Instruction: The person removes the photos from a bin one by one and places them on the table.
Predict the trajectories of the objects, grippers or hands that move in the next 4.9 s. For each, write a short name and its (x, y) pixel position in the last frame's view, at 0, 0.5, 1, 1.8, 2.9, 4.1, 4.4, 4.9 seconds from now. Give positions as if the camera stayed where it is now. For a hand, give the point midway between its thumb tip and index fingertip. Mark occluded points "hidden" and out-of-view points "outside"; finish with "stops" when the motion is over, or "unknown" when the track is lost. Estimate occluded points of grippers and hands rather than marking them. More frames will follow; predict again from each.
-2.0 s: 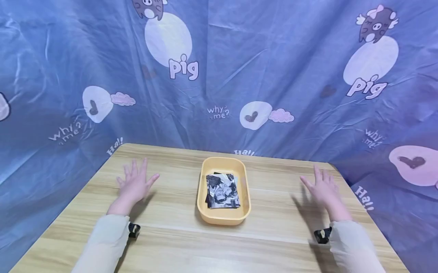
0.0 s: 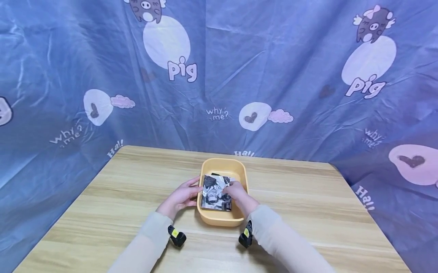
black-and-white photo: (216, 193) (216, 192) (217, 188) (227, 170) (261, 172) stops
right hand: (230, 189) (232, 186) (229, 182) (242, 165) (275, 171) (277, 168) (274, 162) (244, 168)

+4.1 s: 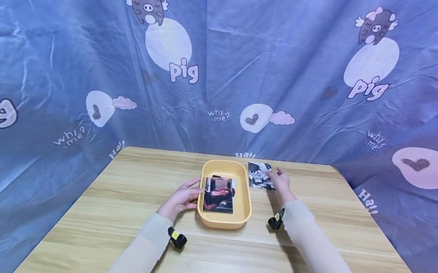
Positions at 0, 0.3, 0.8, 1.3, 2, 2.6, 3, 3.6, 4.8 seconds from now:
red-toned portrait photo: (218, 195) (218, 195) (218, 195) (218, 195) (217, 195) (217, 195) (217, 194) (218, 193) (247, 162)
right hand: (278, 170) (275, 164) (245, 170) (230, 185) (230, 192) (230, 192) (232, 189) (232, 187) (261, 163)

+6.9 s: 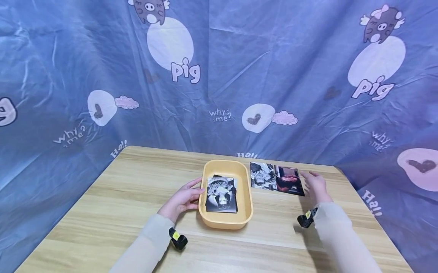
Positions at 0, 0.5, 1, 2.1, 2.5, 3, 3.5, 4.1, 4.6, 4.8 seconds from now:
black-and-white photo with dark edges: (221, 194) (221, 194) (221, 194) (217, 195) (218, 191) (218, 190) (224, 176) (279, 164) (315, 173) (317, 179)
right hand: (311, 172) (279, 162) (237, 179) (232, 193) (233, 189) (231, 190) (239, 177) (297, 170) (332, 178) (333, 186)

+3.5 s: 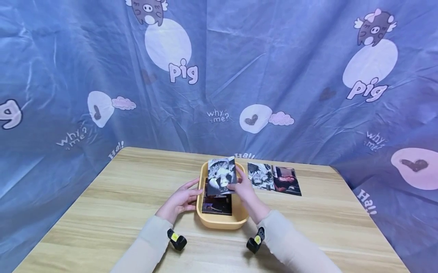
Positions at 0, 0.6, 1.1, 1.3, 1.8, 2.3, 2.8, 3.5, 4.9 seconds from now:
black-and-white photo with dark edges: (222, 176) (276, 164) (312, 173) (313, 179) (312, 182) (311, 182) stops
right hand: (237, 177) (294, 170) (328, 178) (329, 186) (328, 190) (332, 186) (311, 167) (249, 172) (227, 196)

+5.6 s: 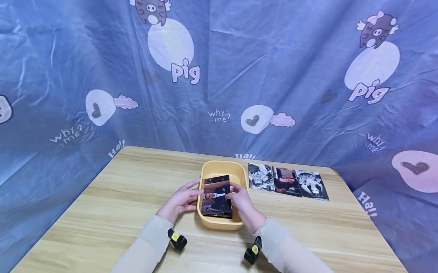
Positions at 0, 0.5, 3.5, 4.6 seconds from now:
color photo of a man in a suit: (217, 196) (216, 191) hidden (341, 199)

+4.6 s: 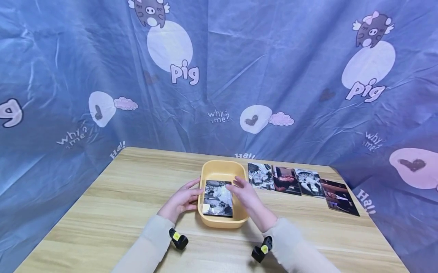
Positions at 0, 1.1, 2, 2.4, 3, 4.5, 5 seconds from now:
light black-and-white photo: (218, 199) (216, 199) (217, 189) (238, 180) (277, 198) (267, 208) (267, 208)
right hand: (236, 182) (231, 195) (232, 185) (254, 178) (293, 193) (291, 186) (257, 177)

